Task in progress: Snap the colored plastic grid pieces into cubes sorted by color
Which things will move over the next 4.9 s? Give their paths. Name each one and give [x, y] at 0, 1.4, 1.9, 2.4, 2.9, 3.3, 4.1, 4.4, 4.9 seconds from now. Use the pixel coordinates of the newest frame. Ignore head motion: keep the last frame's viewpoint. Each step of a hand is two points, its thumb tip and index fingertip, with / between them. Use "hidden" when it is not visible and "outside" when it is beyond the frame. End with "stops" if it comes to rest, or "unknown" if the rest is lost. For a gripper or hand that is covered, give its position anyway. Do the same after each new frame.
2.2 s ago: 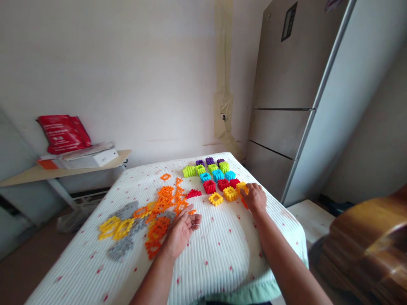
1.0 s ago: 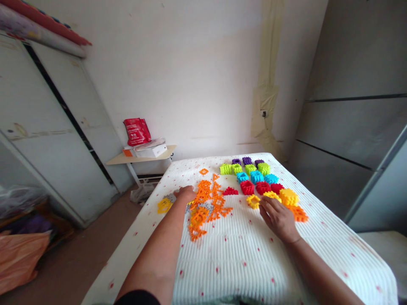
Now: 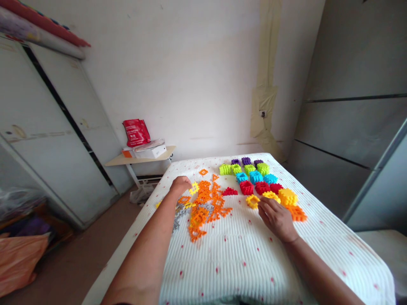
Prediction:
right hand: [261, 207]/[257, 206] [271, 199]/[274, 195] [271, 200]/[274, 198] [271, 201]/[274, 198] [267, 200]/[267, 196] [265, 202]/[263, 198] [249, 218]/[248, 222] [253, 213]/[250, 215] [253, 213]/[249, 215]

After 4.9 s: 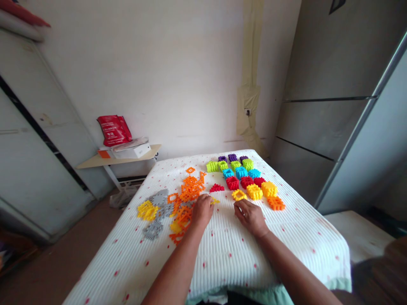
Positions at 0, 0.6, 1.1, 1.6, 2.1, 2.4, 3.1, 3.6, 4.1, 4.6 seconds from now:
solid yellow square piece: [176, 226] [176, 226] [176, 226] [175, 227] [174, 228] [172, 223] [189, 217] [211, 224] stops
left hand: [210, 204]/[213, 204] [214, 203]/[219, 199] [213, 207]/[219, 203] [181, 220]/[187, 214] [178, 231]/[177, 218] [174, 228]/[172, 215] [187, 227]/[188, 221] [205, 219]/[204, 216] [199, 223]/[202, 216] [193, 222]/[197, 216]
right hand: [237, 207]/[235, 209] [238, 206]/[235, 209] [236, 208]/[234, 209] [236, 209]/[234, 210] [236, 209]/[234, 210] [236, 209]/[234, 210] [235, 209]/[233, 212] [235, 210]/[234, 213] [228, 218]/[226, 216] [206, 236]/[215, 225]

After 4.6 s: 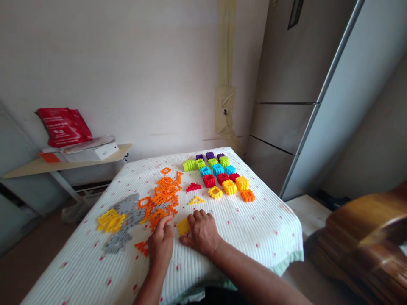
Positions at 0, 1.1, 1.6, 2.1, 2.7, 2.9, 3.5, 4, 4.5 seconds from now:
solid yellow square piece: [184, 227] [243, 179] [241, 180] stops
yellow triangle piece: hidden hidden hidden hidden hidden hidden [135, 213] [194, 199] [196, 200]
left hand: [166, 225]/[172, 218] [168, 225]/[172, 220] [168, 226]/[173, 220] [133, 227]/[140, 223] [144, 221]/[147, 218] [143, 220]/[147, 217] [129, 217]/[132, 213] [187, 204]/[188, 199] [191, 204]/[192, 200]
right hand: [181, 238]/[190, 225] [243, 181]/[245, 178] [242, 182]/[245, 179] [241, 182]/[242, 178] [240, 183]/[240, 181] [239, 183]/[239, 181] [239, 184]/[238, 182] stops

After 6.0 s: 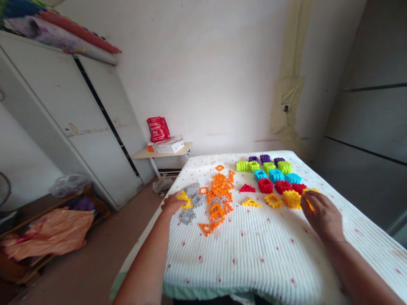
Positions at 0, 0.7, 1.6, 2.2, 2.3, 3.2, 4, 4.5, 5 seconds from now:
yellow square grid piece: [182, 197] [186, 196] [203, 193] [211, 190] [212, 189] [254, 221] [259, 218] [295, 194] [294, 194]
left hand: [184, 203]/[180, 194] [186, 203]/[184, 192] [204, 195]/[201, 188] [208, 196]/[207, 187] [211, 196]/[208, 185] [245, 214]/[247, 224] stops
right hand: [303, 200]/[302, 197] [303, 199]/[302, 198] [303, 200]/[302, 198] [303, 199]/[301, 199] [303, 199]/[301, 198] [264, 225]/[263, 223] [261, 229]/[262, 218] [294, 196]/[298, 192] [292, 198]/[295, 194]

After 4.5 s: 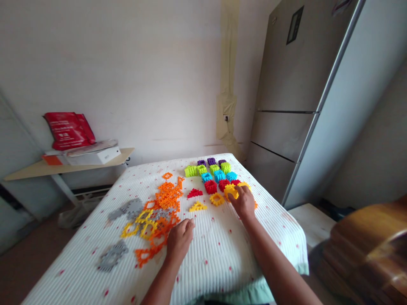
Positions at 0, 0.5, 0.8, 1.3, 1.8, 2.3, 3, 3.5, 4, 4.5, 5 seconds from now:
yellow square frame piece: [148, 229] [148, 229] [148, 229] [148, 229] [153, 230] [153, 231] [192, 226] [198, 226] [215, 196] stops
left hand: [191, 221]/[192, 234] [191, 221]/[191, 234] [192, 223]/[193, 235] [149, 232]/[143, 226] [148, 234]/[147, 222] [147, 234]/[145, 232] [185, 225]/[186, 225] [191, 221]/[190, 225] [185, 219]/[188, 221] [185, 220]/[188, 221] [145, 220]/[140, 215]
right hand: [231, 192]/[234, 188] [230, 194]/[232, 190] [229, 194]/[231, 187] [226, 198]/[225, 194] [225, 199]/[223, 197] [225, 200]/[222, 199] [202, 228]/[199, 220] [199, 236]/[201, 227] [217, 201]/[216, 196] [217, 202]/[217, 199] [208, 211]/[206, 212]

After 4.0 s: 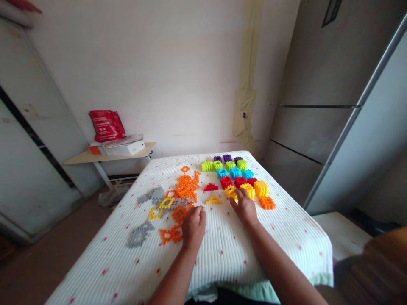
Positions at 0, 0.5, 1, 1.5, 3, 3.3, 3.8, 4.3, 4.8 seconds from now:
yellow square frame piece: [167, 202] [167, 202] [166, 202] [174, 197] [232, 191] stops
left hand: [202, 209]/[204, 212] [202, 210]/[205, 212] [167, 206]/[163, 201] [174, 205]/[171, 195] [203, 226]/[206, 208] [203, 227]/[206, 209] [195, 222]/[201, 213] [154, 219]/[156, 215] [150, 208]/[152, 212]
right hand: [233, 197]/[233, 191] [233, 197]/[233, 194] [225, 205]/[222, 205] [225, 204]/[222, 206] [232, 197]/[234, 191] [231, 196]/[233, 192] [229, 196]/[230, 191] [224, 202]/[222, 199] [224, 202]/[221, 201]

